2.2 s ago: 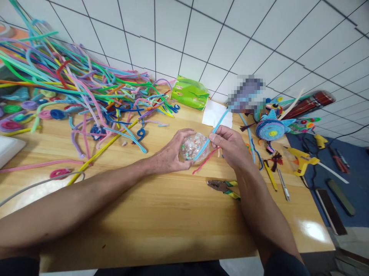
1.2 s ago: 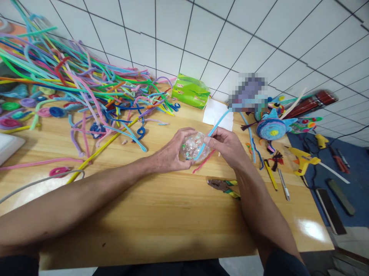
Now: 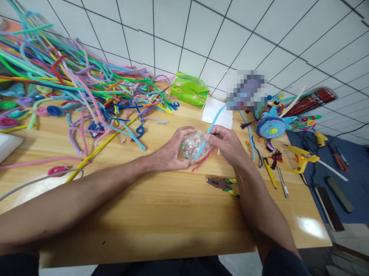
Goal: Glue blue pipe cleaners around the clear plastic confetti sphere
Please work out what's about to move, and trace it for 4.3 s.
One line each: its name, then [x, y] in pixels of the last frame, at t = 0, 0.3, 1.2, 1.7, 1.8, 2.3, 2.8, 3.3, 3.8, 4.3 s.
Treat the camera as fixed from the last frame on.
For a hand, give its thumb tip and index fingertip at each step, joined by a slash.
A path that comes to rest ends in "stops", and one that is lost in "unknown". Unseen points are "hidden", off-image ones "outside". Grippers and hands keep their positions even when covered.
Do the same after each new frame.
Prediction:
light blue pipe cleaner: [220, 112] [220, 112] [221, 110] [221, 109] [220, 109] [221, 108] [226, 108] [230, 114] stops
left hand: [192, 163]/[198, 132] [191, 161]/[199, 131] [198, 163]/[196, 131] [196, 161]/[198, 131] [196, 161]/[198, 131] [199, 159]/[198, 131] stops
right hand: [200, 136]/[209, 141] [200, 136]/[210, 140] [199, 139]/[207, 141] [198, 140]/[207, 141] [198, 140]/[206, 141] [197, 143]/[203, 143] [197, 143]/[200, 142] [198, 147]/[201, 143] [199, 153]/[203, 147] [199, 150]/[203, 146]

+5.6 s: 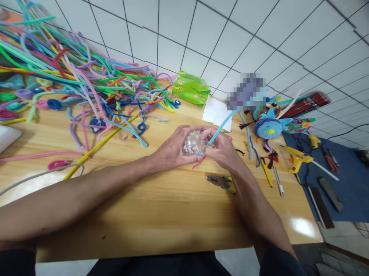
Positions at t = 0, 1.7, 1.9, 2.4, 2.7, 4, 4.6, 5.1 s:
light blue pipe cleaner: [231, 116] [237, 138] [236, 126] [242, 141] [254, 146] [242, 146] stops
yellow hot glue gun: [298, 156] [312, 151] [253, 152] [230, 152] [230, 154] [227, 154] stops
right hand: [203, 150]/[201, 141] [294, 156]/[294, 158] [252, 160]/[251, 167] [225, 159]/[226, 171] [226, 162]/[226, 175] [225, 161]/[233, 172] stops

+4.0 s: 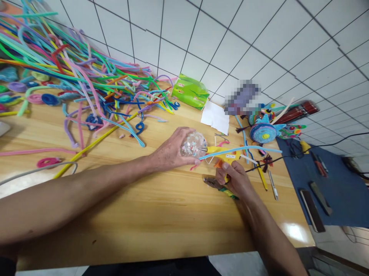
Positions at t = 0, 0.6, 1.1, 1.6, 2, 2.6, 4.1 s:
clear plastic confetti sphere: [194, 145] [194, 145] [194, 145] [194, 145] [193, 145] [195, 150] [198, 155]
light blue pipe cleaner: [239, 149] [240, 150] [239, 148] [240, 147] [239, 151] [241, 158] [239, 175]
left hand: [198, 162]/[196, 132] [198, 162]/[196, 131] [197, 162]/[196, 132] [197, 162]/[197, 132] [198, 162]/[196, 131] [197, 168]/[200, 135] [197, 173]/[203, 140]

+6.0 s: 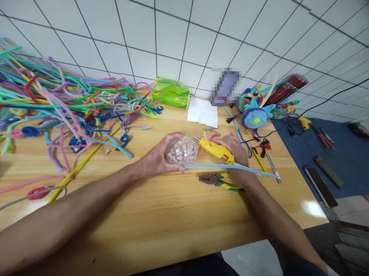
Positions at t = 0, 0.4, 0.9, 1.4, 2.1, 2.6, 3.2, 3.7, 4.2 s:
light blue pipe cleaner: [231, 166] [229, 175] [227, 169] [230, 170] [227, 159] [229, 162] [228, 173] stops
yellow hot glue gun: [217, 151] [217, 156] [214, 160] [213, 162] [213, 159] [213, 159] [214, 160] [215, 158] hidden
right hand: [217, 150]/[209, 144] [218, 149]/[209, 145] [218, 157]/[206, 150] stops

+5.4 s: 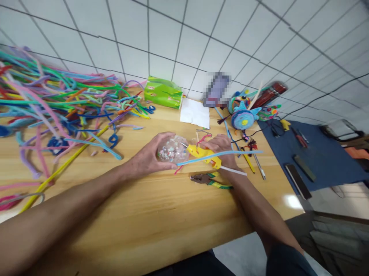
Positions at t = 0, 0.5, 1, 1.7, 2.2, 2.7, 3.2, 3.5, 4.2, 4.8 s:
light blue pipe cleaner: [220, 154] [215, 163] [220, 163] [215, 166] [222, 134] [218, 128] [215, 124] [212, 124] [211, 125] [207, 126]
yellow hot glue gun: [205, 156] [281, 137] [266, 140] [230, 133] stops
left hand: [177, 166]/[175, 135] [177, 165]/[174, 136] [177, 165]/[174, 136] [178, 165]/[176, 136] [179, 169]/[178, 134] [179, 171]/[179, 134] [176, 171]/[181, 138] stops
right hand: [206, 153]/[200, 145] [272, 140]/[270, 144] [257, 144]/[258, 149] [225, 151]/[229, 144] [188, 152]/[187, 151] [187, 142]/[189, 143] [185, 144]/[187, 145] [184, 145]/[188, 146] [181, 147]/[188, 148] [181, 148]/[188, 149]

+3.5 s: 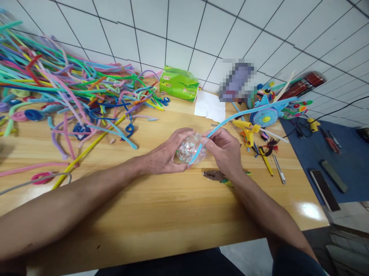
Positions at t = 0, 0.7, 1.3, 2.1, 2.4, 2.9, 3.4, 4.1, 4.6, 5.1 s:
light blue pipe cleaner: [234, 117] [231, 119] [227, 119] [225, 122] [224, 121] [224, 121] [225, 120] [226, 123] [229, 127] [221, 127]
left hand: [187, 166]/[198, 134] [191, 167]/[198, 132] [194, 164]/[196, 133] [188, 170]/[199, 135] [189, 168]/[199, 136] [188, 167]/[198, 135] [190, 169]/[198, 136] [195, 167]/[198, 137] [192, 171]/[203, 140] [191, 173]/[202, 136]

